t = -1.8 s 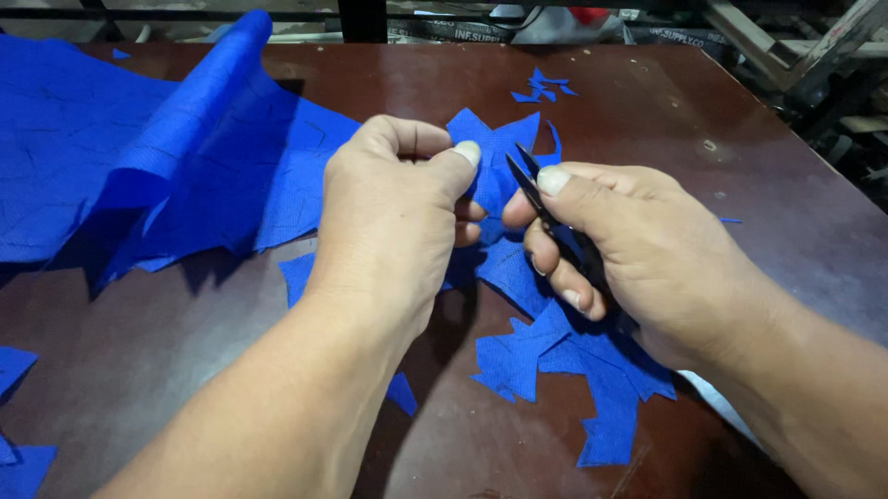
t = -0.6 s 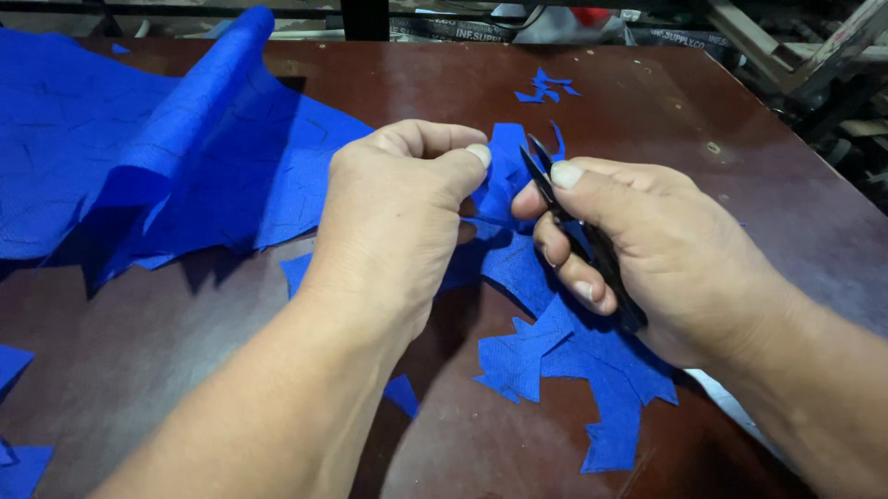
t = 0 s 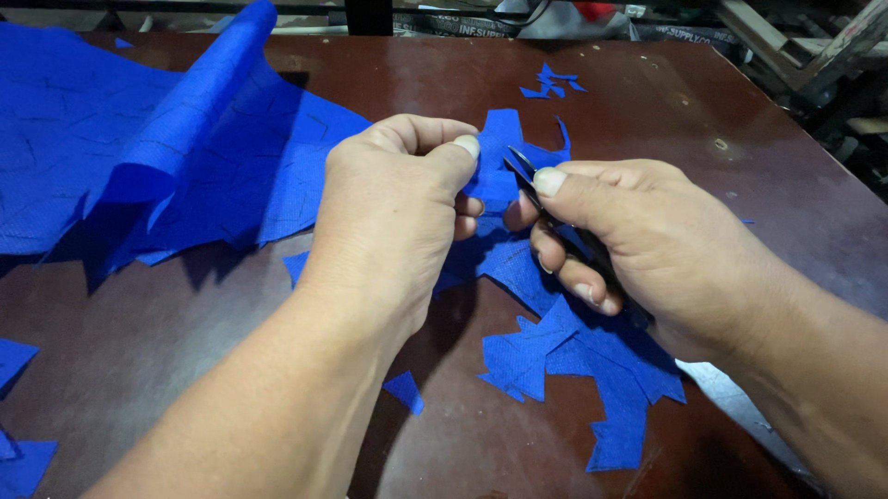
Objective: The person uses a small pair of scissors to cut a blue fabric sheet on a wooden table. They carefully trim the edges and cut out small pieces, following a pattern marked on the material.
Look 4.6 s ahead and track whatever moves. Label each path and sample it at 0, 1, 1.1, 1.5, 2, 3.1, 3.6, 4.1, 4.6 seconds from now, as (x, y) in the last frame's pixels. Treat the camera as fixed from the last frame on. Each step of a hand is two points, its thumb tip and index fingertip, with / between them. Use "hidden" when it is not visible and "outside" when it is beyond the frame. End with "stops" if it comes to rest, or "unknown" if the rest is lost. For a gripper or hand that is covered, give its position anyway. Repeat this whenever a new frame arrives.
small black scissors: (576, 238) (570, 231) (571, 231) (572, 232) (574, 233) (606, 218) (577, 220) (612, 214) (614, 217)
small notched blue fabric piece: (497, 159) (500, 156) (501, 157) (502, 159) (513, 167) (497, 178) (493, 150) (554, 141) (498, 97)
left hand: (471, 144)/(480, 142) (479, 147)/(485, 141) (478, 151)/(486, 147) (483, 147)/(488, 144) (500, 153)/(496, 152) (484, 164)/(470, 112) (461, 163)/(454, 92) (533, 139)/(524, 163) (491, 137)/(478, 119)
right hand: (537, 170)/(519, 224) (537, 171)/(521, 218) (537, 174)/(524, 220) (534, 175)/(530, 218) (539, 174)/(528, 228) (602, 127)/(546, 172) (535, 178)/(544, 211) (553, 175)/(564, 174) (595, 160)/(561, 163)

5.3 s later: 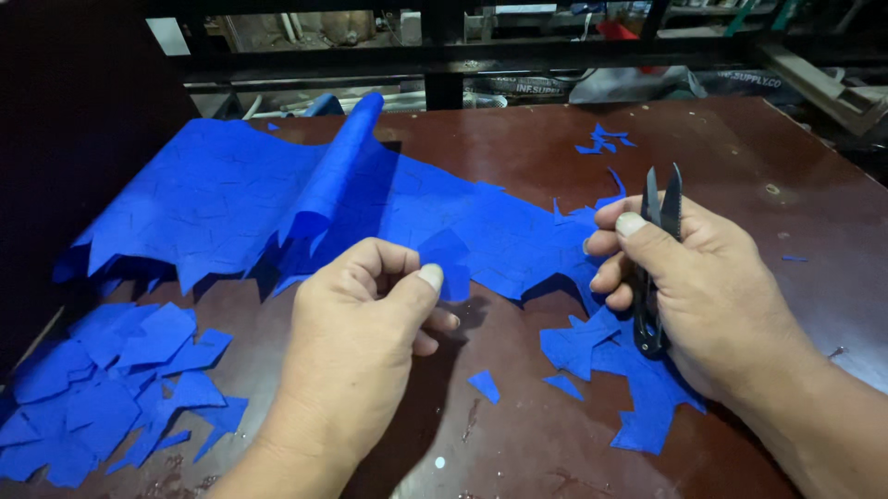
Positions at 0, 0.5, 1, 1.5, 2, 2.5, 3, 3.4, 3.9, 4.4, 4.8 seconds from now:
small black scissors: (649, 266) (660, 267) (671, 269) (696, 255) (691, 246) (693, 223) (730, 213) (766, 180) (735, 176) (715, 184) (726, 178)
small notched blue fabric piece: (445, 263) (218, 341) (189, 409) stops
left hand: (434, 275)/(432, 280) (232, 323)/(237, 331) (111, 348)/(86, 319) (597, 347)/(577, 288) (594, 306)/(548, 256) (588, 296)/(544, 248) (594, 307)/(552, 279) (601, 307)/(557, 278) (588, 309)/(553, 286) (587, 286)/(547, 271) (562, 282)/(525, 288)
right hand: (627, 217)/(602, 222) (624, 216)/(597, 222) (642, 223)/(614, 225) (674, 203)/(647, 196) (648, 251)/(681, 241) (670, 237)/(706, 249) (704, 222)/(702, 233) (713, 182)/(709, 149) (683, 189)/(688, 169) (679, 211)/(677, 182) (683, 197)/(696, 212)

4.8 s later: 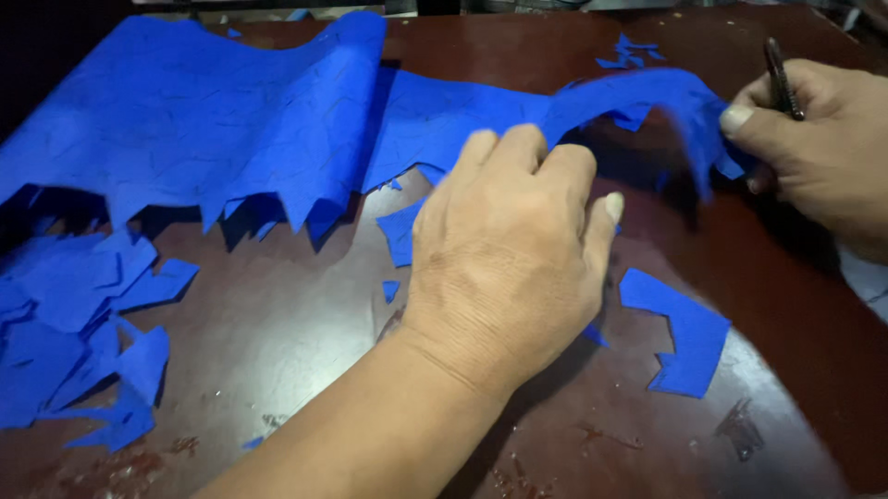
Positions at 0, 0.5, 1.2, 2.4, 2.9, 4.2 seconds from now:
small black scissors: (781, 86) (813, 157) (717, 229) (699, 212) (688, 211) (700, 220)
large blue fabric sheet: (347, 128) (369, 128) (371, 121) (376, 124) (391, 128) (418, 111)
left hand: (606, 201)/(562, 208) (638, 111)/(619, 155) (611, 84)/(601, 140) (642, 104)/(630, 160) (624, 112)/(589, 141) (665, 104)/(655, 128)
right hand: (726, 112)/(738, 129) (794, 45)/(750, 65) (712, 131)/(644, 178) (691, 121)/(657, 171) (691, 125)/(661, 179) (715, 146)/(653, 192)

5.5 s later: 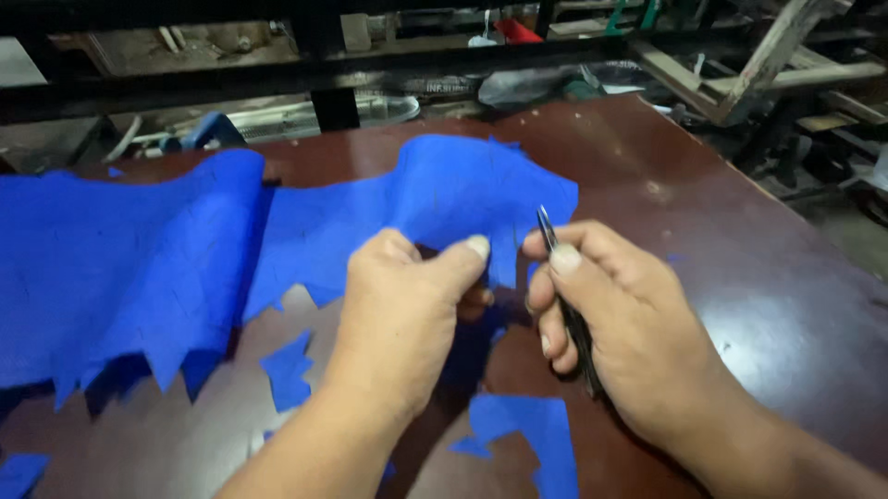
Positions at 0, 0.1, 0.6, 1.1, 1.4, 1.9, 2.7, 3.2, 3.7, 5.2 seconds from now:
small black scissors: (572, 308) (566, 301) (558, 314) (549, 327) (550, 336) (550, 340) (548, 347) (550, 344) (545, 335) (538, 323)
left hand: (482, 244)/(478, 296) (480, 231)/(456, 274) (467, 244)/(425, 265) (465, 237)/(441, 257) (466, 236)/(440, 252) (480, 248)/(464, 252) (474, 246)/(452, 251) (477, 245)/(453, 251) (479, 247)/(459, 256) (484, 246)/(467, 254)
right hand: (555, 253)/(524, 252) (553, 244)/(521, 249) (550, 258)/(514, 262) (536, 266)/(503, 284) (533, 268)/(513, 295) (540, 272)/(514, 326) (538, 278)/(514, 344) (539, 269)/(518, 339) (533, 263)/(520, 317) (524, 261)/(516, 315)

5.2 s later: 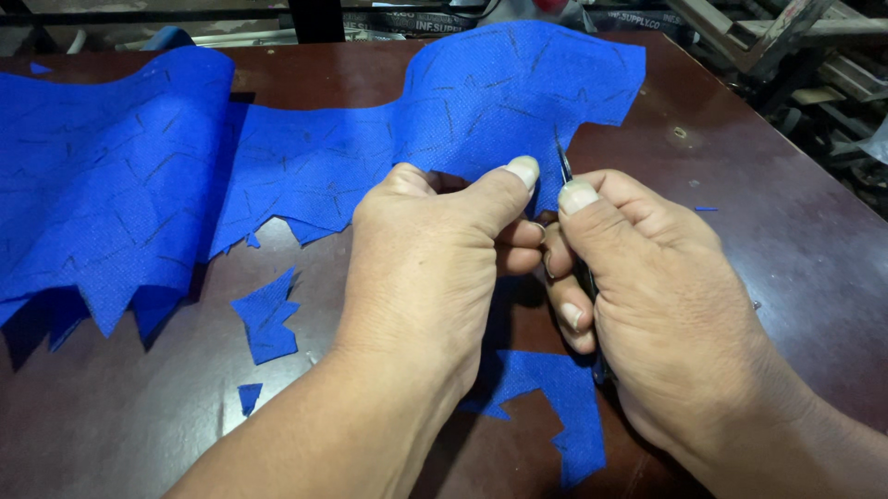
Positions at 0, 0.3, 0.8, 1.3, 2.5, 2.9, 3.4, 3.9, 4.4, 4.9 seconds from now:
small black scissors: (581, 256) (584, 257) (589, 260) (591, 257) (660, 239) (613, 263) (628, 257) (621, 273) (601, 267) (585, 264)
large blue fabric sheet: (271, 173) (271, 173) (274, 171) (273, 168) (258, 181) (248, 180) (245, 185) (247, 185) (247, 181) (251, 178)
left hand: (527, 162)/(504, 173) (530, 161)/(499, 182) (545, 163)/(509, 191) (546, 169)/(498, 195) (502, 178)/(478, 164) (480, 139)/(475, 147) (480, 150)/(460, 185) (489, 159)/(477, 174) (497, 166)/(482, 172) (493, 181)/(470, 185)
right hand: (569, 184)/(557, 247) (573, 184)/(562, 245) (580, 179)/(563, 232) (582, 179)/(566, 222) (623, 156)/(560, 201) (565, 188)/(517, 245) (583, 184)/(535, 233) (576, 199)/(530, 254) (560, 192)/(521, 244) (559, 191)/(514, 232)

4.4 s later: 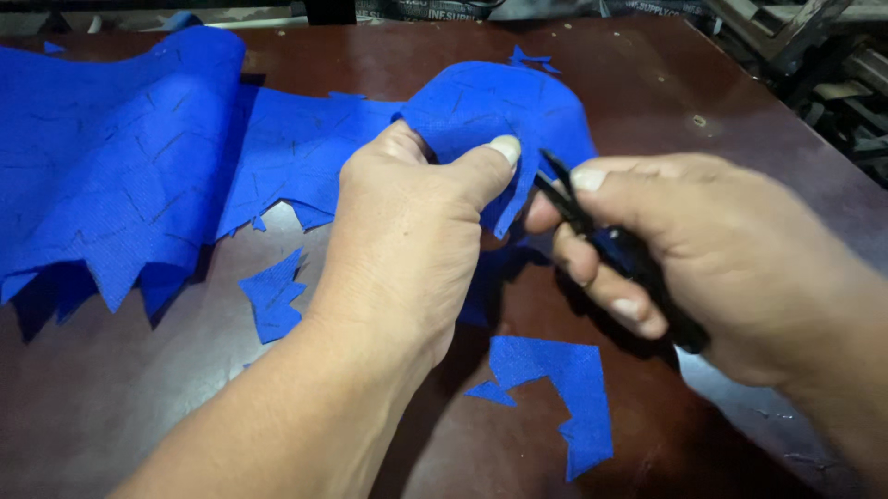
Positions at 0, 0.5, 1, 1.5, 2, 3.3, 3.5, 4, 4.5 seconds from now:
small black scissors: (617, 252) (600, 248) (599, 252) (599, 246) (601, 248) (602, 241) (600, 240) (643, 269) (591, 203)
left hand: (512, 146)/(497, 151) (508, 161)/(484, 164) (519, 171)/(512, 148) (528, 183)/(506, 160) (524, 126)/(508, 152) (521, 127)/(500, 178) (519, 128)/(500, 175) (512, 125)/(499, 174) (507, 173)/(479, 173)
right hand: (577, 174)/(534, 228) (576, 173)/(528, 216) (562, 180)/(534, 223) (563, 177)/(566, 244) (563, 177)/(568, 241) (566, 169)/(569, 228) (564, 165)/(569, 229) (606, 192)/(561, 248) (578, 127)/(525, 157)

